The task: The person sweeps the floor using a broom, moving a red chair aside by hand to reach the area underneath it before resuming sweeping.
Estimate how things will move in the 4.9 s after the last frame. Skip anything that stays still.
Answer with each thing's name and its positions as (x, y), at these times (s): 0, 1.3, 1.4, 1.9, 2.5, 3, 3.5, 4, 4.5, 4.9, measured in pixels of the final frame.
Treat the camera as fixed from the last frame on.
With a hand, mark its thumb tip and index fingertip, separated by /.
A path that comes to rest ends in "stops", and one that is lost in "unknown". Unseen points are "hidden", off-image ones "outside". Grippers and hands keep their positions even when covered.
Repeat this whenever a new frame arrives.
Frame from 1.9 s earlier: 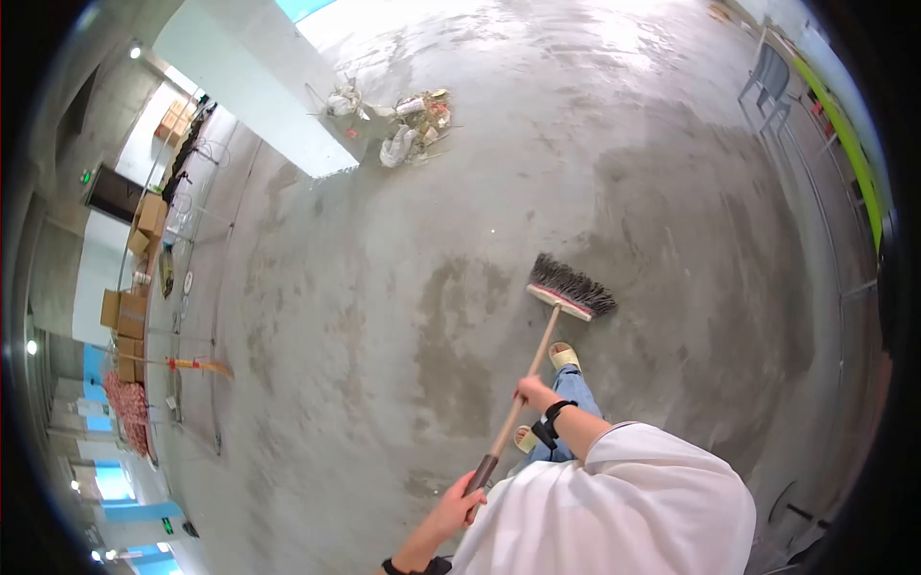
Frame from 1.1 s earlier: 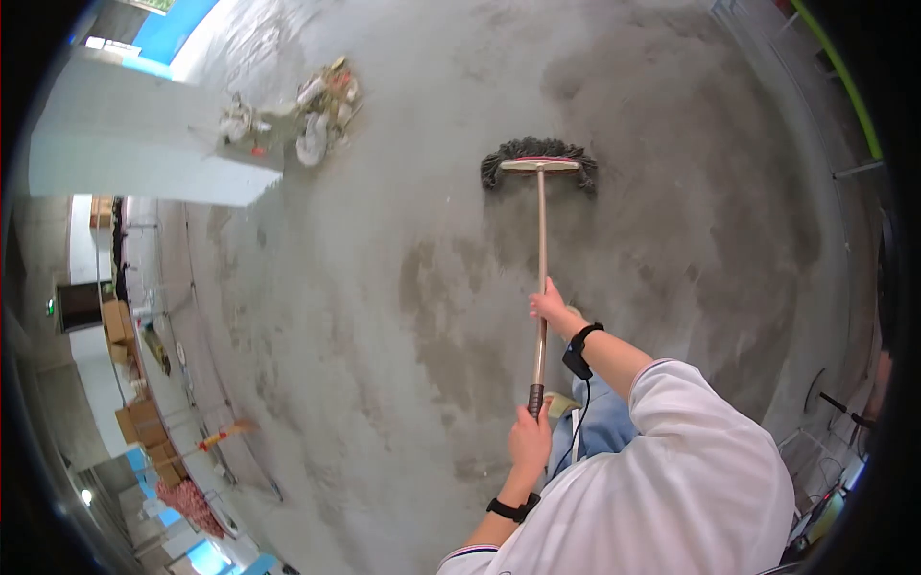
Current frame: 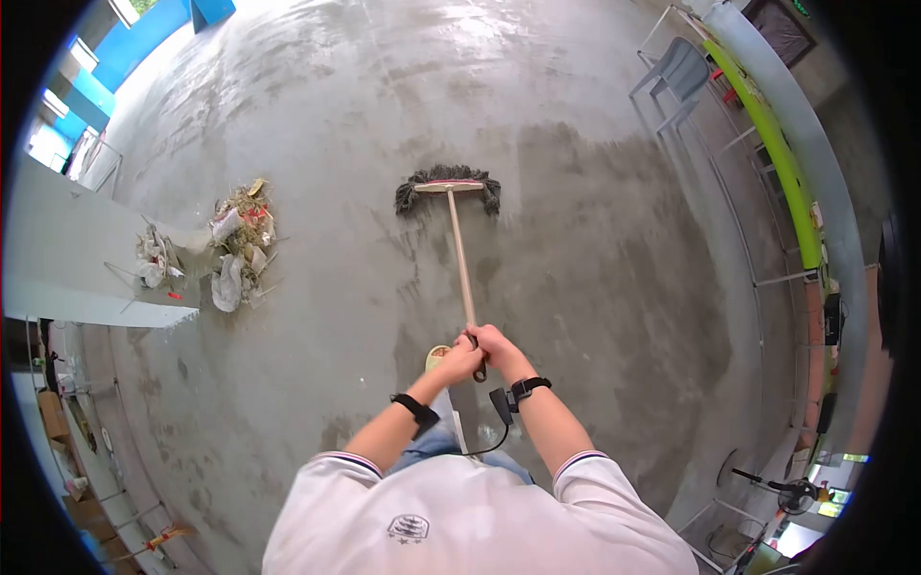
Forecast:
wooden-handled mop with gray strings: (452, 201) (571, 353) (569, 347) (569, 238) (569, 133) (599, 114) (575, 100) (545, 67) (586, 147) (615, 197)
left hand: (479, 356)/(467, 346) (588, 491)/(572, 475) (579, 493)/(562, 474) (590, 365)/(577, 350) (609, 234)/(597, 239) (629, 200)/(615, 198) (624, 207)/(610, 202) (575, 142)/(559, 141) (643, 261)/(624, 255) (642, 320)/(641, 320)
right hand: (468, 327)/(460, 340) (597, 551)/(612, 533) (583, 550)/(597, 535) (604, 423)/(617, 406) (625, 264)/(628, 251) (653, 205)/(655, 199) (656, 209)/(657, 200) (601, 151)/(599, 145) (685, 288)/(681, 271) (693, 357)/(695, 346)

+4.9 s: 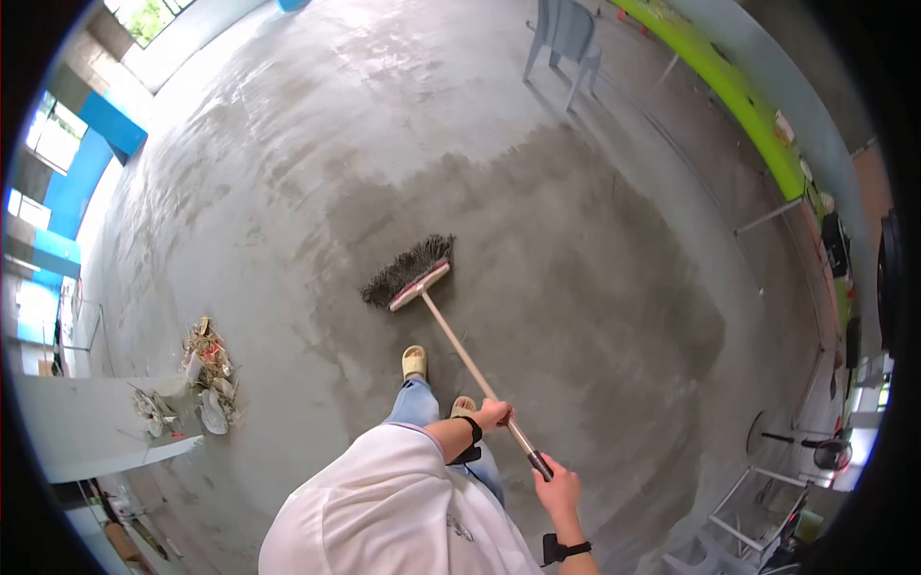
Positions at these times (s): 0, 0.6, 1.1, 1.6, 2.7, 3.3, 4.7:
wooden-handled mop with gray strings: (426, 298) (384, 223) (306, 160) (308, 143) (350, 128) (369, 134) (321, 59)
left hand: (511, 406)/(510, 407) (428, 325)/(422, 328) (334, 272)/(364, 275) (329, 205)/(345, 217) (392, 207)/(409, 225) (414, 245)/(387, 240) (383, 93)/(373, 99)
right hand: (536, 470)/(544, 454) (436, 378)/(445, 361) (333, 234)/(345, 227) (334, 196)/(343, 191) (414, 213)/(424, 205) (407, 247)/(412, 237) (371, 81)/(370, 84)

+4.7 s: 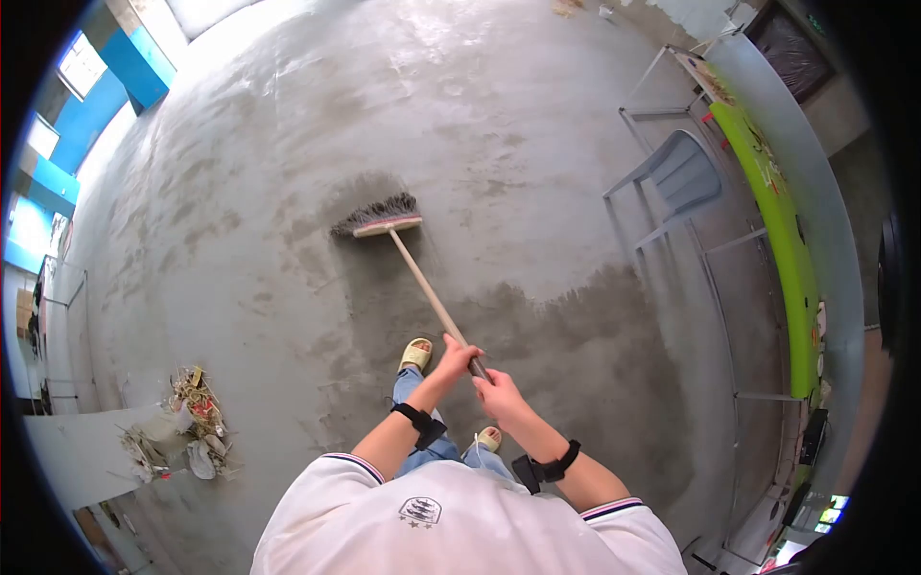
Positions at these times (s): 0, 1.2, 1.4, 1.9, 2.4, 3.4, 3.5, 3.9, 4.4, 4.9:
wooden-handled mop with gray strings: (394, 236) (556, 302) (540, 245) (486, 136) (538, 187) (624, 309) (632, 307) (635, 235) (587, 132) (606, 149)
left hand: (479, 350)/(460, 339) (581, 433)/(554, 422) (591, 369)/(567, 365) (526, 227)/(521, 231) (593, 295)/(575, 291) (650, 474)/(629, 467) (649, 465)/(628, 457) (638, 348)/(622, 344) (623, 225)/(615, 231) (647, 233)/(637, 234)
right hand: (475, 378)/(472, 377) (592, 461)/(599, 444) (597, 394)/(602, 376) (533, 245)/(533, 227) (619, 320)/(609, 300) (660, 497)/(663, 486) (664, 484)/(668, 472) (670, 367)/(671, 357) (648, 227)/(646, 222) (676, 254)/(671, 254)

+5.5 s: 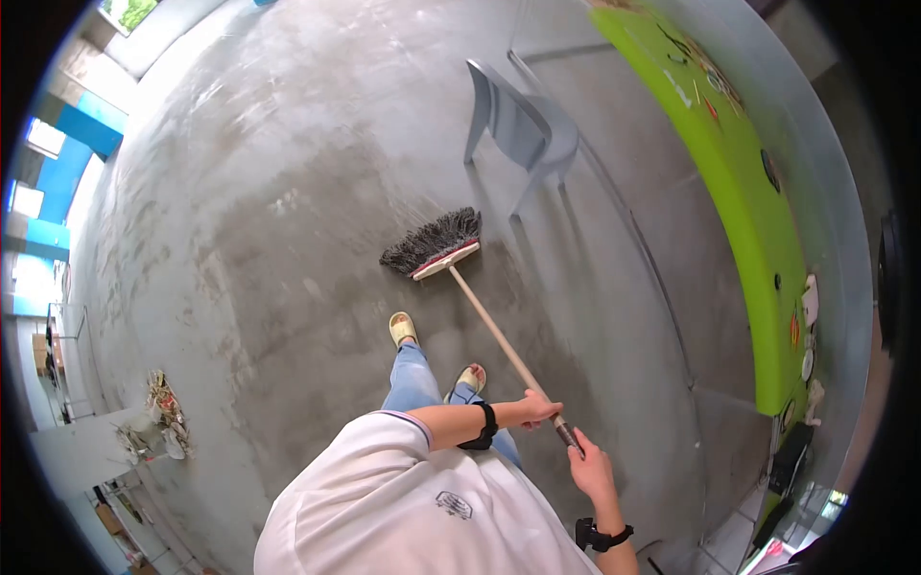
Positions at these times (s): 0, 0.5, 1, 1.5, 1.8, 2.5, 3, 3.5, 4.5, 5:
wooden-handled mop with gray strings: (453, 270) (471, 241) (417, 145) (378, 94) (382, 112) (474, 286) (438, 229) (314, 140) (274, 54) (264, 71)
left hand: (558, 406)/(530, 402) (520, 384)/(501, 374) (449, 255)/(444, 258) (431, 166)/(426, 173) (444, 208)/(431, 208) (561, 387)/(556, 389) (504, 334)/(502, 336) (365, 242)/(373, 246) (258, 186)/(261, 185) (251, 147)/(258, 150)
right hand: (570, 447)/(576, 430) (533, 418)/(541, 405) (444, 281)/(457, 267) (424, 163)/(435, 154) (443, 220)/(455, 204) (606, 458)/(607, 433) (551, 398)/(551, 372) (369, 262)/(376, 237) (310, 90)/(313, 84) (272, 145)/(288, 139)

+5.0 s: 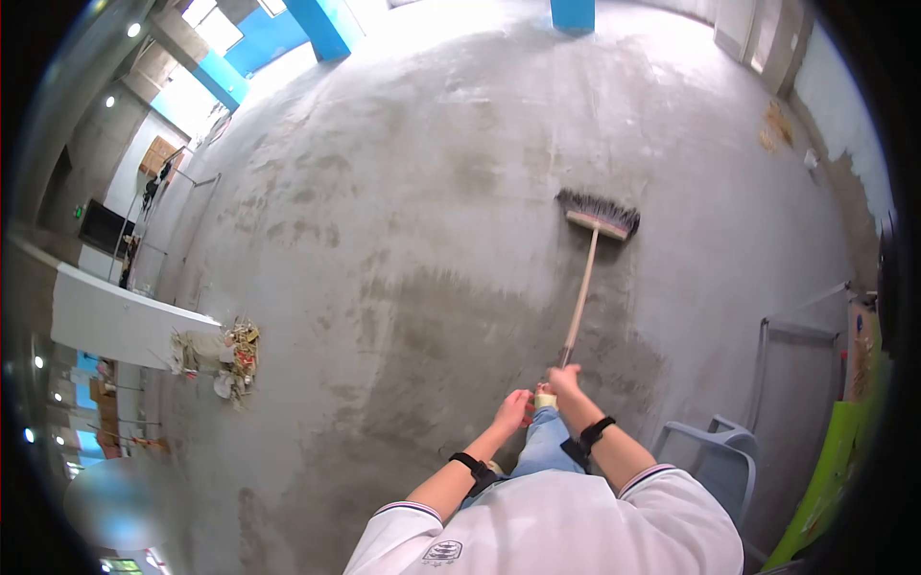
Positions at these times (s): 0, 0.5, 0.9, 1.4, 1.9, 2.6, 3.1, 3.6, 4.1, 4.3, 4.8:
wooden-handled mop with gray strings: (596, 231) (547, 353) (532, 399) (535, 349) (568, 239) (576, 228) (444, 320) (398, 331) (430, 231) (442, 185) (455, 196)
left hand: (530, 395)/(534, 398) (515, 465)/(514, 471) (462, 516)/(461, 516) (456, 536)/(449, 532) (520, 389)/(510, 397) (535, 370)/(530, 379) (398, 445)/(394, 448) (344, 483)/(337, 470) (375, 370)/(371, 360) (404, 289)/(399, 284) (393, 320)/(388, 310)
right hand: (548, 372)/(567, 369) (516, 465)/(519, 483) (478, 455)/(473, 461) (465, 489)/(478, 483) (520, 346)/(531, 342) (522, 352)/(545, 343) (417, 398)/(446, 382) (373, 436)/(397, 421) (405, 331)/(417, 320) (424, 270)/(436, 263) (414, 282)/(436, 284)

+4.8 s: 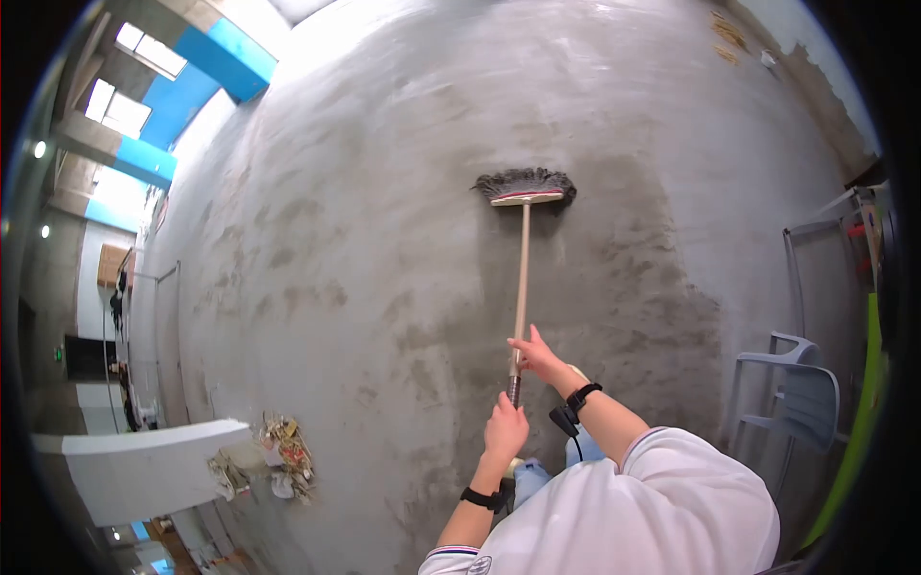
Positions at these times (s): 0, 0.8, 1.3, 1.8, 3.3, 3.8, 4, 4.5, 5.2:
wooden-handled mop with gray strings: (527, 210) (427, 424) (421, 350) (419, 206) (410, 167) (471, 264) (478, 268) (492, 186) (471, 107)
left hand: (522, 409)/(505, 397) outside (436, 545)/(425, 536) (427, 371)/(418, 365) (441, 333)/(436, 336) (481, 388)/(473, 382) (478, 403)/(472, 373) (474, 306)/(472, 281) (475, 186)/(476, 180)
right hand: (512, 341)/(530, 328) (440, 531)/(453, 515) (434, 490)/(445, 478) (414, 347)/(433, 330) (448, 300)/(443, 305) (452, 451)/(464, 441) (445, 450)/(465, 443) (445, 347)/(464, 340) (444, 207)/(462, 194)

